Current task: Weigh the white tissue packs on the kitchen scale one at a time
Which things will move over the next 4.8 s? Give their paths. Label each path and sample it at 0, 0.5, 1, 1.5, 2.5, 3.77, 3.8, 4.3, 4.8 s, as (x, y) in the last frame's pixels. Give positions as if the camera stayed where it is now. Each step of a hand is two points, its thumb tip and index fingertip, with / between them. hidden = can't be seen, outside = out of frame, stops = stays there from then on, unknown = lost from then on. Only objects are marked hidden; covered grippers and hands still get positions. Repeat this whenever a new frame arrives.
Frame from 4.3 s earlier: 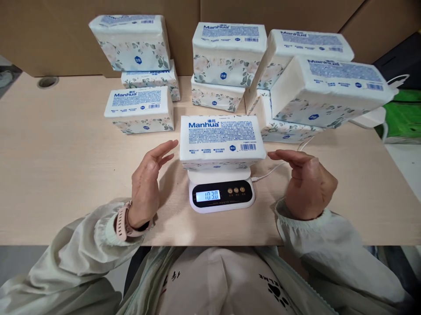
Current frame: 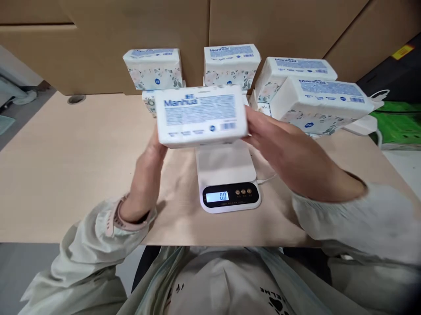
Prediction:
white Manhua tissue pack: (201, 116) (233, 143) stops
left hand: (153, 139)/(184, 124) (185, 162)/(192, 136) (176, 158)/(190, 139) (173, 157)/(192, 140) (170, 155)/(192, 144) (167, 156)/(194, 145) (167, 157)/(194, 145) (170, 157)/(194, 146) (173, 157)/(197, 145)
right hand: (258, 126)/(235, 114) (284, 156)/(278, 137) (289, 165)/(279, 146) (290, 164)/(279, 147) (293, 163)/(282, 149) (290, 164)/(280, 149) (290, 164)/(280, 148) (290, 164)/(281, 148) (276, 168)/(280, 143)

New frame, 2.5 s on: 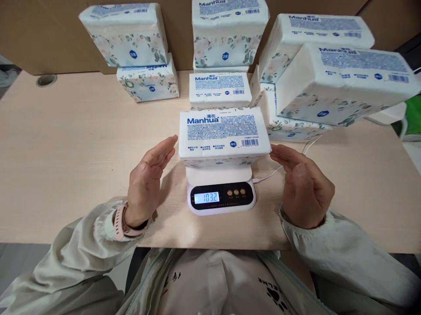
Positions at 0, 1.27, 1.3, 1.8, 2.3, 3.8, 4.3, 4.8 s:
white Manhua tissue pack: (126, 35) (126, 35) (126, 35) (126, 35) (126, 35) (126, 35) (120, 50) hidden
left hand: (141, 156)/(172, 140) (137, 158)/(174, 142) (137, 158)/(174, 142) (141, 159)/(174, 143) (145, 159)/(178, 142) (59, 17)/(91, 37) (51, 34)/(107, 43) outside/(45, 67)
right hand: (295, 166)/(283, 148) (291, 166)/(282, 147) (292, 166)/(281, 147) (292, 165)/(282, 146) (275, 170)/(282, 140) (128, 14)/(159, 42) (129, 40)/(160, 51) (204, 126)/(198, 47)

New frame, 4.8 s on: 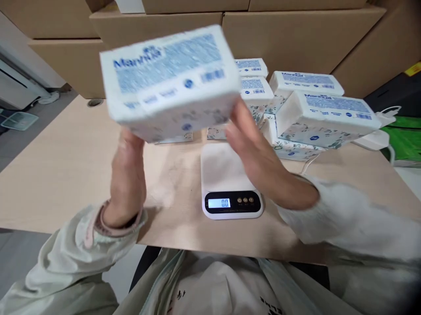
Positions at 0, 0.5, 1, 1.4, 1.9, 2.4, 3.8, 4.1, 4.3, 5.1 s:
white Manhua tissue pack: (171, 83) (235, 156) (236, 153) (236, 153) (236, 153) (235, 154) (165, 138) stops
white Manhua tissue pack: (176, 138) (176, 138) (176, 138) (176, 138) (176, 138) (176, 138) (142, 79) (205, 110) (236, 148) (237, 156)
left hand: (125, 140)/(152, 105) (206, 186)/(209, 153) (178, 173)/(192, 151) (175, 173)/(193, 151) (179, 173)/(197, 153) (191, 173)/(215, 159) (109, 103)/(121, 93) (140, 186)/(158, 142) (185, 188)/(196, 157) (179, 170)/(195, 153)
right hand: (235, 139)/(230, 97) (259, 185)/(257, 158) (297, 185)/(293, 156) (301, 190)/(299, 162) (298, 189)/(289, 160) (277, 168)/(260, 145) unknown

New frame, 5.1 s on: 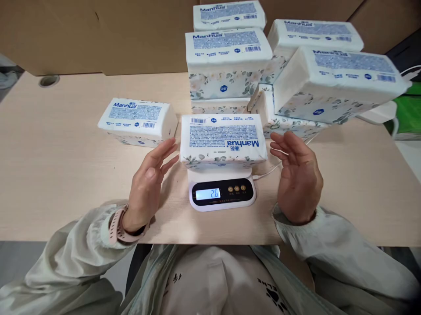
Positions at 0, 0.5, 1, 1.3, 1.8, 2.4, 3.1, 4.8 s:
white Manhua tissue pack: (223, 140) (223, 140) (223, 140) (223, 140) (223, 140) (223, 140) (223, 141) (114, 60)
left hand: (150, 164)/(171, 141) (150, 166)/(174, 142) (152, 167)/(175, 144) (152, 167)/(175, 145) (150, 167)/(173, 143) (151, 166)/(173, 140) (175, 172)/(193, 142) unknown
right hand: (304, 157)/(286, 134) (316, 161)/(284, 138) (315, 157)/(277, 137) (324, 157)/(284, 138) (318, 155)/(284, 138) (319, 156)/(283, 139) (261, 165)/(259, 131) (257, 65)/(260, 49)

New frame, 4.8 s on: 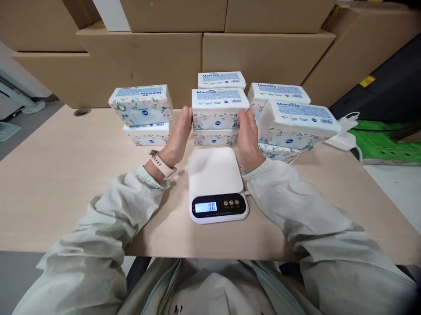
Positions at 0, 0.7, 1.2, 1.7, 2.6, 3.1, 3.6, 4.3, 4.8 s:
white Manhua tissue pack: (219, 108) (216, 154) stops
right hand: (242, 111)/(244, 100) (253, 176)/(250, 154) (275, 172)/(264, 155) (272, 174)/(257, 159) (274, 174)/(258, 159) (274, 174)/(257, 158) (275, 175)/(258, 160) (269, 172)/(253, 159) (274, 167)/(259, 154)

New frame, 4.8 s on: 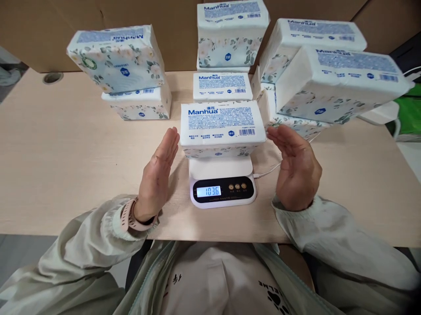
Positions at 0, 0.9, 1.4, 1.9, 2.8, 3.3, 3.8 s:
white Manhua tissue pack: (222, 87) (222, 87) (222, 87) (219, 84) (224, 135) stops
white Manhua tissue pack: (222, 129) (121, 123) (116, 124) stops
left hand: (154, 157)/(175, 130) (88, 131)/(87, 113) (132, 112)/(135, 82) (169, 72)/(210, 77) (151, 161)/(173, 128) (152, 160)/(177, 130) (151, 161)/(176, 132)

